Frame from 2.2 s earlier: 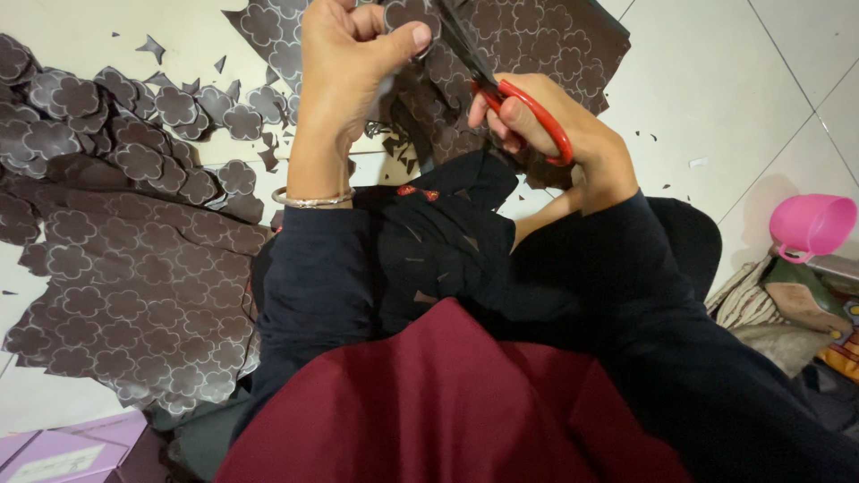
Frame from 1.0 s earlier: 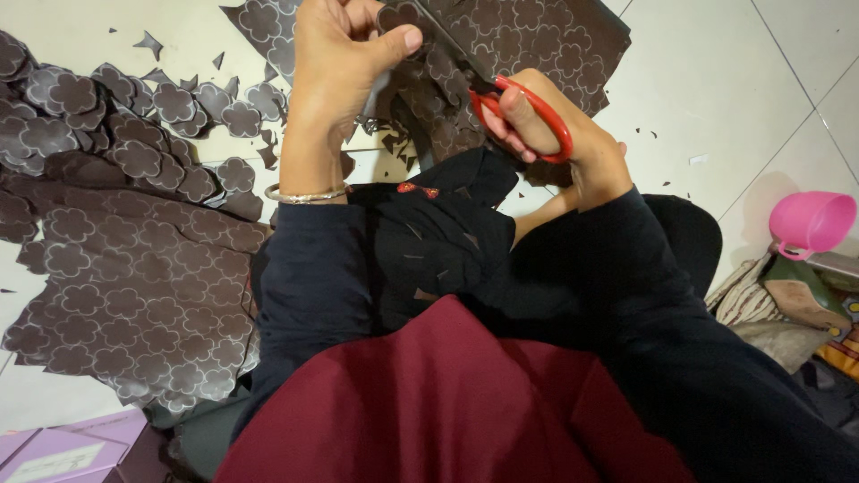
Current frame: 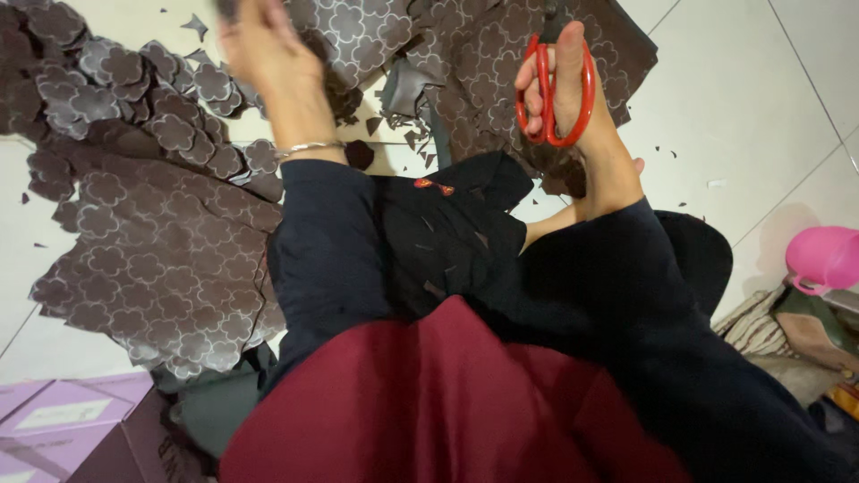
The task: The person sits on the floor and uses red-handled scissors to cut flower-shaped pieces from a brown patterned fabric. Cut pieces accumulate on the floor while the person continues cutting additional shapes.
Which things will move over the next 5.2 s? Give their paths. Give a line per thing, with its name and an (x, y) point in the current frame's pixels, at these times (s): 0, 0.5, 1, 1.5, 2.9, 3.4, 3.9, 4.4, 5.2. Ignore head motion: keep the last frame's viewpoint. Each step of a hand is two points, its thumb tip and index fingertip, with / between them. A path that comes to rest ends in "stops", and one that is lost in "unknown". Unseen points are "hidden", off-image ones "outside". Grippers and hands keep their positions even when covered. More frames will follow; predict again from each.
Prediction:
red-handled scissors: (552, 44) (543, 42) (524, 49) (555, 34) (497, 84) (492, 89) (496, 90) (504, 89) (516, 89)
brown flower-patterned fabric sheet: (356, 34) (363, 30) (428, 16) (462, 23) (388, 16) (375, 17) (380, 21) stops
right hand: (587, 37)/(526, 86) (577, 33)/(520, 83) (500, 50)/(501, 89) (506, 55)/(502, 44) (496, 107)/(469, 101) (493, 126)/(473, 115) (511, 122)/(490, 125) (525, 123)/(505, 128) (540, 126)/(525, 126)

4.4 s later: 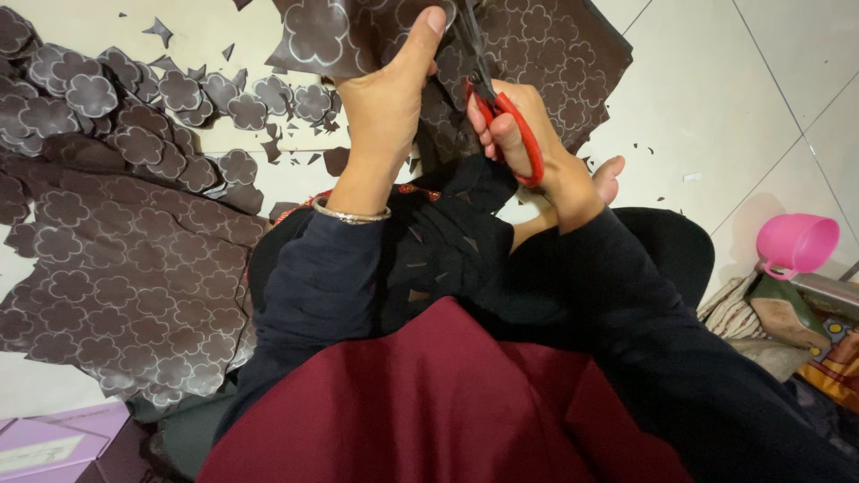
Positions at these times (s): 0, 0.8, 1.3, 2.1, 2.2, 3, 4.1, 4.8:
red-handled scissors: (486, 91) (498, 90) (509, 87) (530, 89) (531, 92) (528, 98) (475, 110) (481, 107)
brown flower-patterned fabric sheet: (360, 27) (361, 30) (361, 29) (369, 26) (369, 27) (367, 26) (327, 28) (330, 27)
left hand: (433, 17)/(423, 23) (434, 20)/(423, 24) (438, 25)/(428, 31) (438, 37)/(424, 33) (434, 46)/(417, 35) (417, 52)/(403, 44) (376, 13)/outside (387, 16)/outside
right hand: (510, 125)/(487, 130) (525, 127)/(507, 127) (527, 120)/(517, 123) (562, 123)/(548, 136) (565, 124)/(550, 136) (564, 125)/(553, 139) (469, 151)/(484, 144) (516, 135)/(490, 158)

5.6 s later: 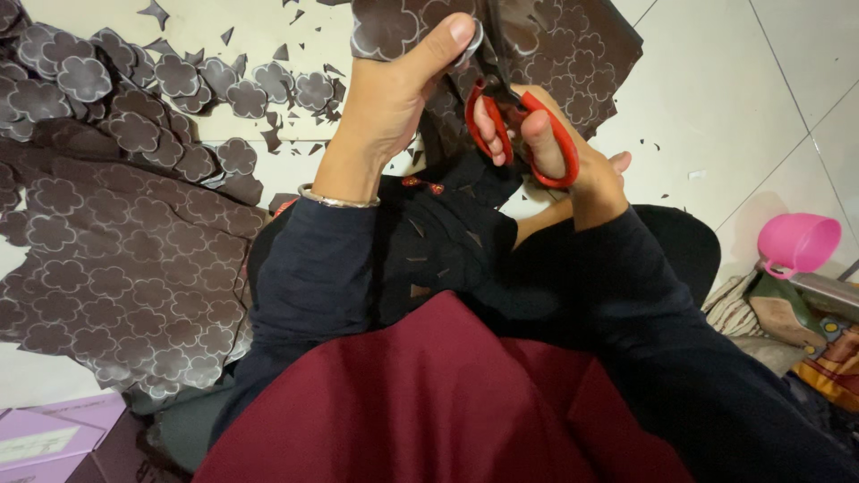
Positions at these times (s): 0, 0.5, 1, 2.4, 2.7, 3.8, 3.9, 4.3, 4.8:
red-handled scissors: (497, 85) (498, 85) (493, 85) (506, 89) (550, 96) (508, 95) (500, 93) (478, 95) (487, 84)
brown flower-patterned fabric sheet: (409, 21) (409, 21) (410, 22) (406, 15) (364, 11) (417, 7) (426, 9) outside outside
left hand: (456, 32)/outside (458, 32)/(455, 1) (459, 28)/(458, 6) outside outside outside outside outside outside
right hand: (556, 130)/(498, 141) (555, 133)/(498, 136) (537, 131)/(487, 133) (569, 126)/(488, 150) (592, 160)/(499, 176) (573, 132)/(493, 168) (554, 108)/(482, 154) (524, 106)/(461, 150) (561, 98)/(461, 146)

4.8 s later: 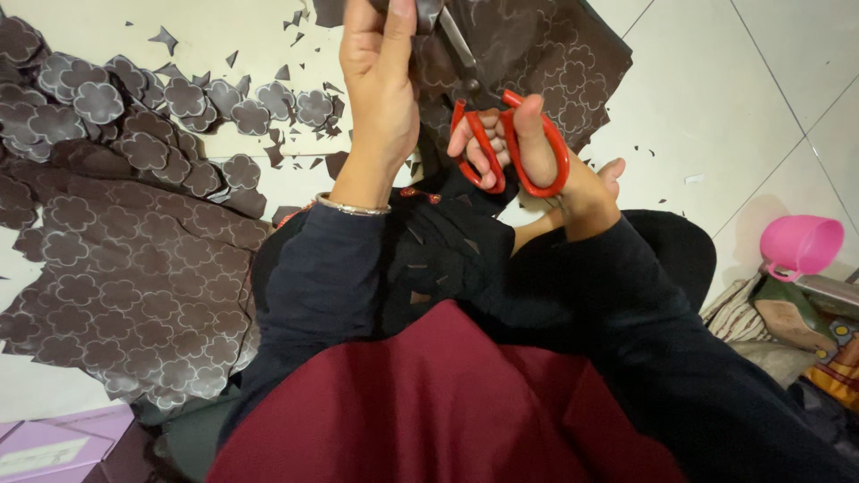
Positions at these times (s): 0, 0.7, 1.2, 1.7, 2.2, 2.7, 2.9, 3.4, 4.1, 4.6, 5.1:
brown flower-patterned fabric sheet: (429, 19) (436, 21) (441, 21) (441, 22) (441, 23) (431, 25) (433, 25) (428, 25) (422, 23) (424, 25) (409, 22)
left hand: (401, 5)/outside (424, 15)/outside (426, 18)/outside (424, 17)/outside (427, 16)/outside (418, 14)/outside (423, 13)/(405, 0) (418, 9)/outside (413, 7)/outside (414, 9)/outside (382, 5)/(400, 21)
right hand: (549, 107)/(458, 157) (540, 128)/(475, 142) (538, 135)/(494, 145) (545, 130)/(507, 144) (525, 124)/(486, 146) (519, 122)/(475, 151) (521, 124)/(476, 150) (526, 123)/(469, 148) (518, 116)/(467, 151) (515, 118)/(471, 148) (506, 133)/(462, 143)

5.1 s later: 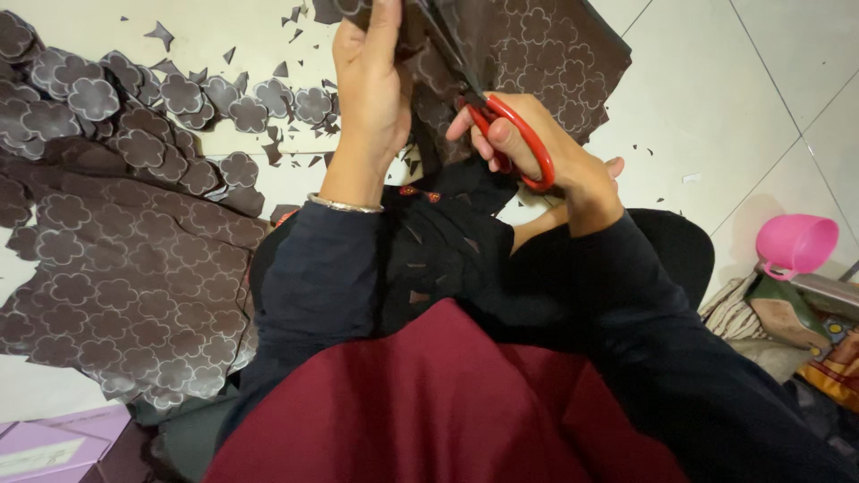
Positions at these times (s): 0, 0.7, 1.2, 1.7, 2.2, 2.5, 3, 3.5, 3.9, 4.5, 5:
red-handled scissors: (476, 98) (561, 41) (543, 49) (489, 94) (493, 88) (495, 89) (499, 92) (500, 93) (503, 93) (513, 98) (522, 103)
brown flower-patterned fabric sheet: (408, 19) (437, 26) (341, 23) (331, 29) (371, 35) (370, 36) (369, 36) (375, 38) stops
left hand: (381, 1)/(399, 18) (406, 21)/(436, 1) (412, 13)/(423, 2) (412, 16)/(413, 5) (450, 46)/(454, 46) (448, 47)/(453, 50) (452, 52)/(453, 51) (455, 55)/(459, 51) (453, 56)/(460, 51) (452, 67)/(457, 59) (457, 77)/(459, 58)
right hand: (506, 132)/(461, 141) (535, 50)/(526, 76) (526, 57)/(508, 76) (495, 131)/(468, 113) (520, 135)/(476, 120) (537, 136)/(494, 131) (533, 133)/(508, 133) (562, 139)/(496, 139) (562, 139)/(516, 141) (567, 141)/(527, 143) (576, 143)/(534, 147)

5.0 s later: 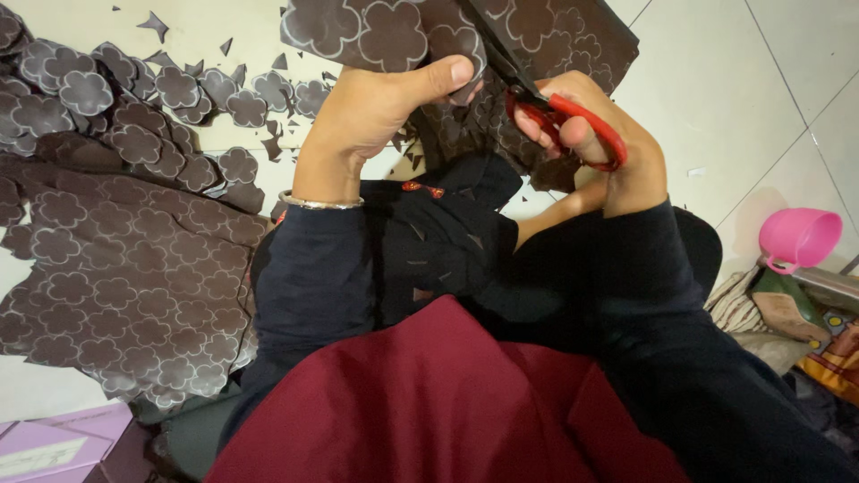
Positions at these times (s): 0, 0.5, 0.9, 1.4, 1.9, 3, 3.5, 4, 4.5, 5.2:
red-handled scissors: (528, 97) (529, 106) (515, 94) (520, 102) (523, 106) (492, 93) (490, 84) (487, 83) (488, 87) (562, 38)
brown flower-patterned fabric sheet: (378, 32) (375, 34) (389, 22) (389, 29) (388, 30) (393, 4) (417, 13) (417, 14) (417, 19) (397, 13)
left hand: (461, 69)/(463, 49) (451, 78)/(449, 59) (442, 32)/(431, 17) (452, 54)/(440, 48) (452, 60)/(436, 49) outside outside outside (410, 7)/outside outside
right hand: (585, 139)/(539, 141) (584, 141)/(540, 146) (557, 132)/(511, 138) (568, 140)/(520, 145) (578, 140)/(550, 151) (492, 121)/(488, 131) (540, 104)/(480, 141) (542, 82)/(471, 148) (552, 78)/(473, 157) (610, 29)/(519, 95)

